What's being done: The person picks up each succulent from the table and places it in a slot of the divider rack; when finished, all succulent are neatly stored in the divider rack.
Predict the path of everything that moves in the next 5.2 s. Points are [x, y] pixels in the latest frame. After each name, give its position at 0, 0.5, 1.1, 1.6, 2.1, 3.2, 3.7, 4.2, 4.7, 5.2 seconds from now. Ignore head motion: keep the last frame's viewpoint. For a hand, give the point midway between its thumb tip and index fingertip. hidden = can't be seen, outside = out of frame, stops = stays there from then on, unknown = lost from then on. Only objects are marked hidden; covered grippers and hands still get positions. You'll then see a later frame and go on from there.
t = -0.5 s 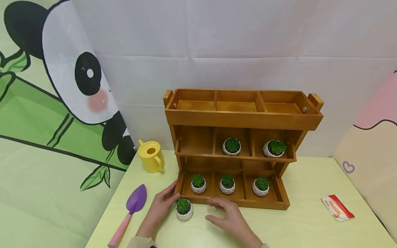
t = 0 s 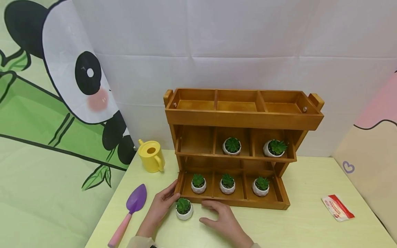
small succulent in white pot: [184, 209] [184, 209] [184, 209] [183, 209] [179, 211] [179, 211] [181, 212] [185, 212] [191, 209] [195, 201]
right hand: [195, 210] [191, 209] [185, 209] [181, 209] [173, 209] [172, 209] [175, 210] [178, 209] [184, 207] [188, 198]

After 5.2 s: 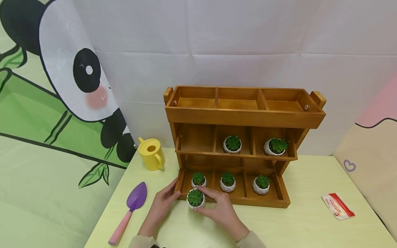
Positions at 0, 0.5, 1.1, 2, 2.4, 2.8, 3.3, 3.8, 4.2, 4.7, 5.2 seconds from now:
small succulent in white pot: [195, 199] [197, 187] [195, 167] [195, 143] [195, 140] [193, 140] [191, 140] [194, 140] stops
right hand: [189, 196] [190, 185] [190, 167] [189, 143] [188, 139] [186, 140] [184, 139] [187, 141] [190, 141] stops

